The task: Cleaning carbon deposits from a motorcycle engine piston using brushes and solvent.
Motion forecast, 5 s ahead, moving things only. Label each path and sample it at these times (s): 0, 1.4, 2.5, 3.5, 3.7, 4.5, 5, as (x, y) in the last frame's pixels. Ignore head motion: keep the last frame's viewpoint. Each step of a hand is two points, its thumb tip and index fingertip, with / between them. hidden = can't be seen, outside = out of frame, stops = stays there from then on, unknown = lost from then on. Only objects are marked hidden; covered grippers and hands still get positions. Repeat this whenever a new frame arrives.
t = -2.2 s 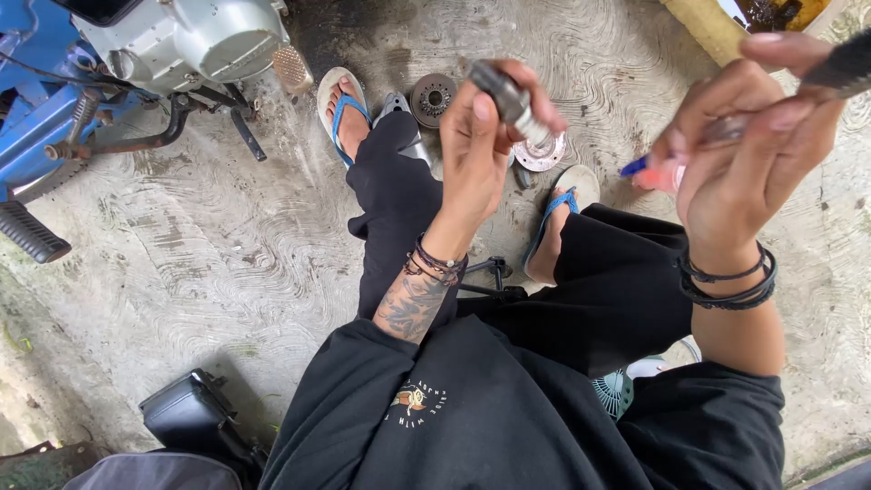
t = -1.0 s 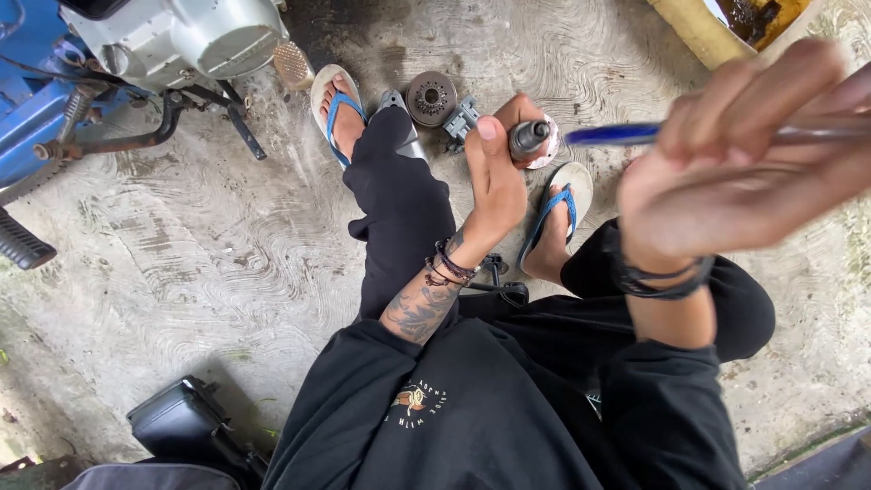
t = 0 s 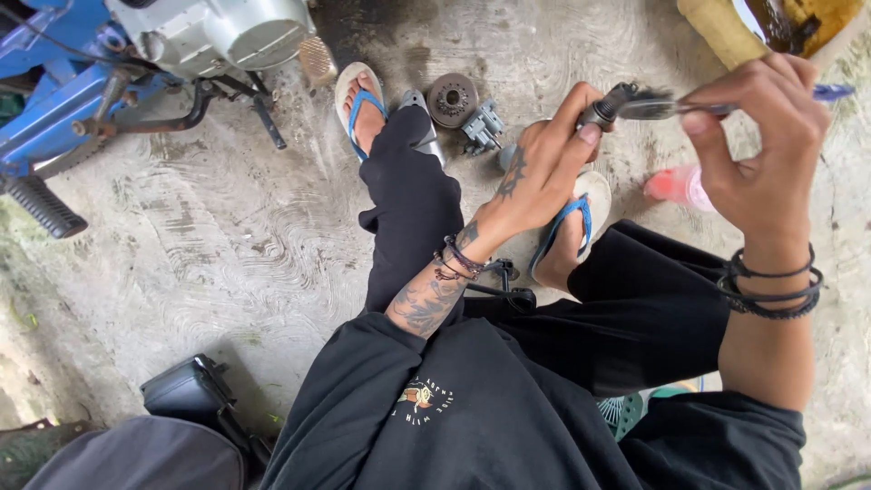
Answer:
spark plug: (604, 108) (595, 97) (565, 83) (565, 101) (562, 103) (574, 169) (575, 176)
blue-handled toothbrush: (735, 101) (742, 73) (754, 39) (703, 65) (695, 73) (689, 112) (704, 106)
left hand: (591, 129)/(607, 126) (583, 109)/(599, 114) (548, 86)/(579, 103) (550, 78)/(600, 83) (542, 84)/(587, 70) (571, 122)/(569, 143) (577, 131)/(575, 148)
right hand: (676, 106)/(687, 111) (670, 84)/(708, 90) (679, 57)/(712, 54) (615, 96)/(654, 76) (619, 104)/(646, 89) (650, 115)/(661, 131) (669, 102)/(679, 127)

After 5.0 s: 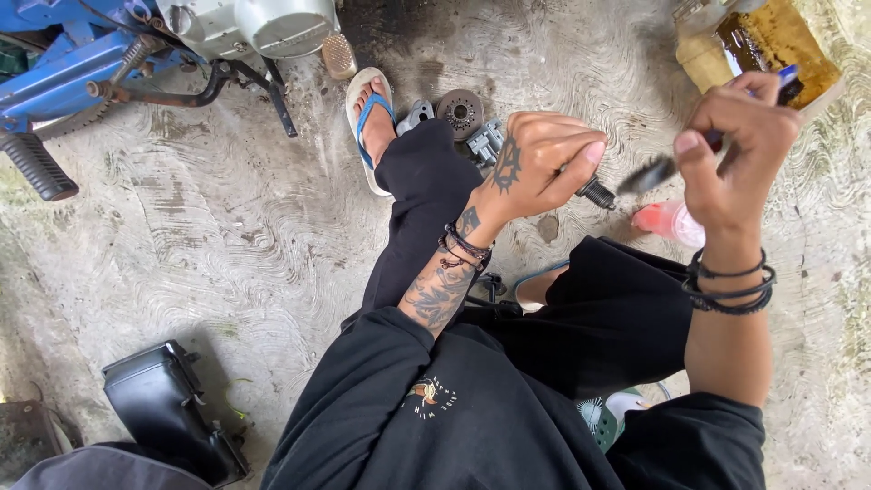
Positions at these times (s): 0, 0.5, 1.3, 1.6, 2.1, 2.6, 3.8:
spark plug: (591, 188) (589, 188) (588, 190) (589, 185) (582, 205) (571, 171) (588, 146)
blue-handled toothbrush: (710, 136) (673, 149) (690, 138) (652, 155) (701, 131) (724, 120) (678, 150)
left hand: (597, 145)/(592, 162) (599, 145)/(599, 157) (595, 145)/(584, 167) (599, 144)/(592, 159) (594, 157)/(583, 191) (567, 124)/(568, 169) (569, 140)/(598, 145)
right hand: (680, 129)/(685, 154) (641, 146)/(647, 170) (649, 130)/(660, 154) (601, 160)/(623, 187) (647, 130)/(656, 146) (696, 127)/(705, 140) (628, 173)/(647, 160)

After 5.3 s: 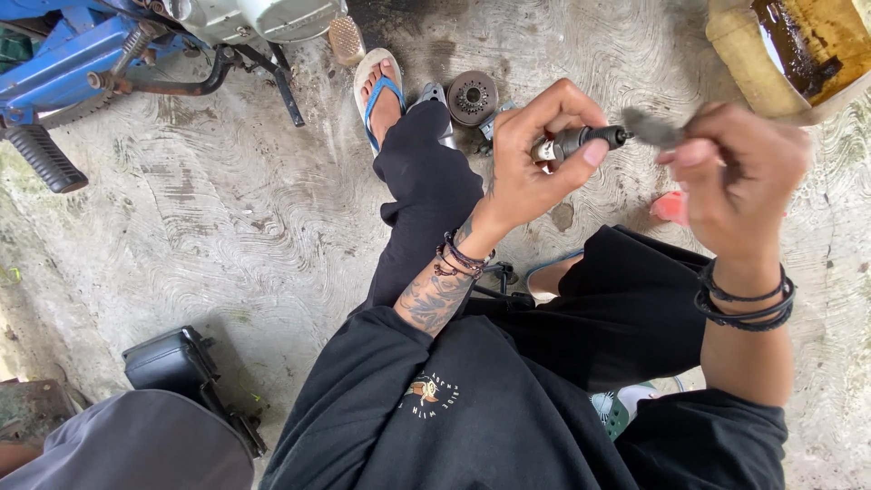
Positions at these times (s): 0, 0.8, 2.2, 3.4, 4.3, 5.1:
spark plug: (577, 142) (565, 145) (578, 122) (601, 112) (594, 108) (595, 117)
blue-handled toothbrush: (701, 142) (699, 136) (651, 147) (647, 155) (655, 148) (655, 147)
left hand: (602, 146)/(599, 134) (584, 150)/(585, 139) (568, 130)/(586, 102) (589, 133)/(598, 102) (577, 121)/(587, 97) (596, 137)/(602, 106)
right hand: (679, 138)/(677, 156) (678, 132)/(680, 141) (623, 148)/(641, 160) (607, 159)/(638, 161) (609, 152)/(640, 152) (614, 158)/(646, 154)

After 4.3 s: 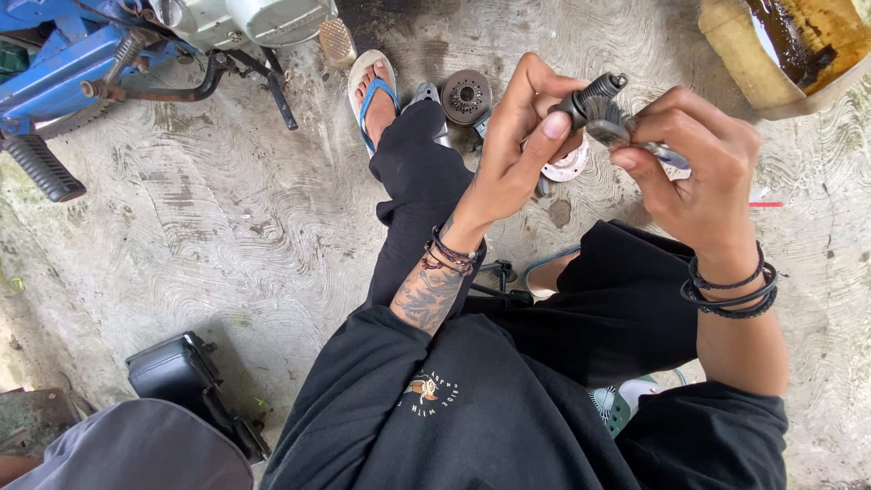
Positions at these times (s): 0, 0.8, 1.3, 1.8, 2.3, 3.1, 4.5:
spark plug: (582, 105) (584, 113) (543, 125) (571, 176) (573, 182) (560, 194) (553, 199)
blue-handled toothbrush: (646, 143) (646, 142) (659, 129) (659, 149) (644, 166) (662, 157) (640, 161)
left hand: (567, 118)/(575, 93) (586, 133)/(591, 102) (515, 108)/(564, 131) (576, 126)/(589, 109) (574, 141)/(594, 121) (564, 152)/(572, 129) (554, 159)/(560, 142)
right hand: (601, 148)/(632, 148) (605, 154)/(637, 149) (623, 132)/(644, 137) (658, 150)/(647, 172) (613, 178)/(617, 204) (630, 160)/(632, 189) (619, 153)/(621, 178)

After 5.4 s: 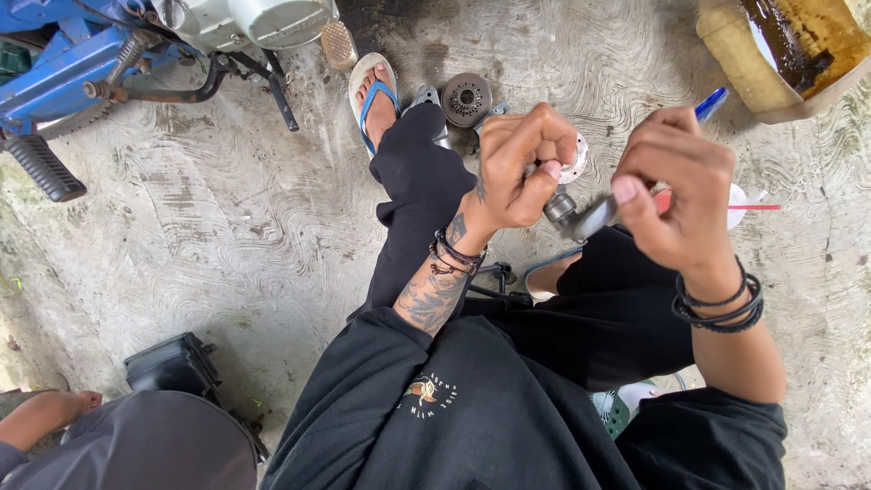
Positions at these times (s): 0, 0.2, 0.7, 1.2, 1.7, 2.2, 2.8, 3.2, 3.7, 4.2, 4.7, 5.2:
spark plug: (557, 204) (561, 203) (556, 205) (564, 201) (569, 200) (572, 205) (573, 135) (602, 108) (615, 118) (614, 113) (612, 120) (603, 118)
blue-handled toothbrush: (646, 166) (646, 168) (659, 156) (641, 176) (640, 168) (657, 164) (695, 134) (637, 153) (674, 136) (641, 154) (679, 142) (668, 144)
left hand: (558, 173)/(571, 157) (566, 174)/(576, 162) (553, 171)/(564, 157) (565, 169)/(579, 155) (571, 170)/(586, 156) (569, 173)/(583, 159) (545, 111)/(578, 101) (577, 114)/(591, 94) (603, 138)/(594, 118) (599, 135)/(587, 116) (600, 138)/(594, 119) (593, 133)/(589, 114)
right hand: (614, 176)/(619, 204) (606, 188)/(613, 209) (625, 159)/(630, 182) (600, 190)/(610, 210) (603, 179)/(604, 201) (614, 176)/(618, 197) (670, 151)/(676, 146) (612, 156)/(631, 156) (640, 145)/(663, 146) (614, 159)/(640, 162) (643, 147)/(664, 151) (636, 143)/(661, 152)

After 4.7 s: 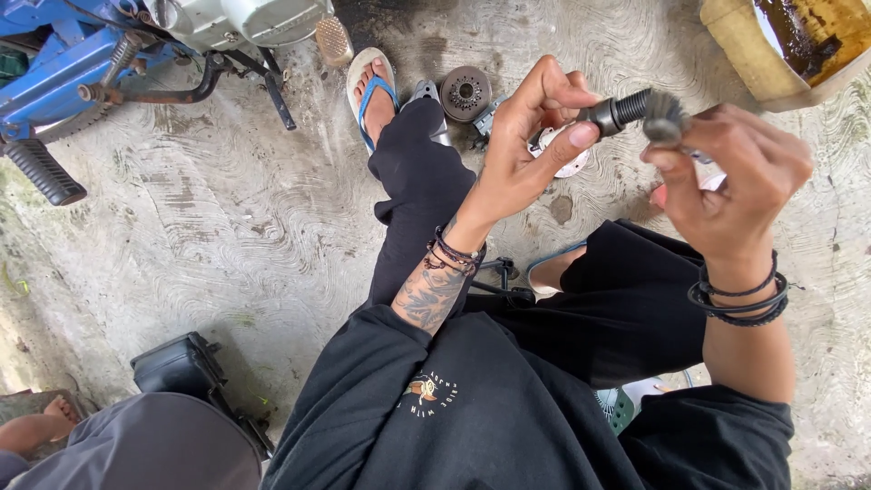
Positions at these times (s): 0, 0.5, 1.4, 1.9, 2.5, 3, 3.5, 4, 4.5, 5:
spark plug: (608, 116) (599, 113) (578, 103) (617, 126) (613, 195) (613, 206) (605, 203) (618, 208) (624, 175) (623, 164)
blue-handled toothbrush: (679, 136) (667, 138) (653, 134) (739, 102) (699, 167) (720, 151) (690, 161) (706, 154) (748, 144) (732, 151)
left hand: (597, 135)/(590, 115) (590, 130)/(585, 110) (589, 123)/(577, 97) (619, 146)/(630, 99) (605, 206)/(629, 182) (601, 220)/(623, 194) (599, 217)/(621, 193) (615, 227)/(636, 200) (619, 201)/(636, 161) (616, 185)/(629, 148)
right hand: (642, 142)/(664, 145) (634, 138)/(661, 146) (615, 130)/(641, 137) (744, 105)/(725, 124) (650, 200)/(672, 217) (674, 162)/(681, 180) (646, 198)/(662, 212) (692, 179)/(678, 193) (767, 179)/(724, 168) (699, 191)/(704, 178)

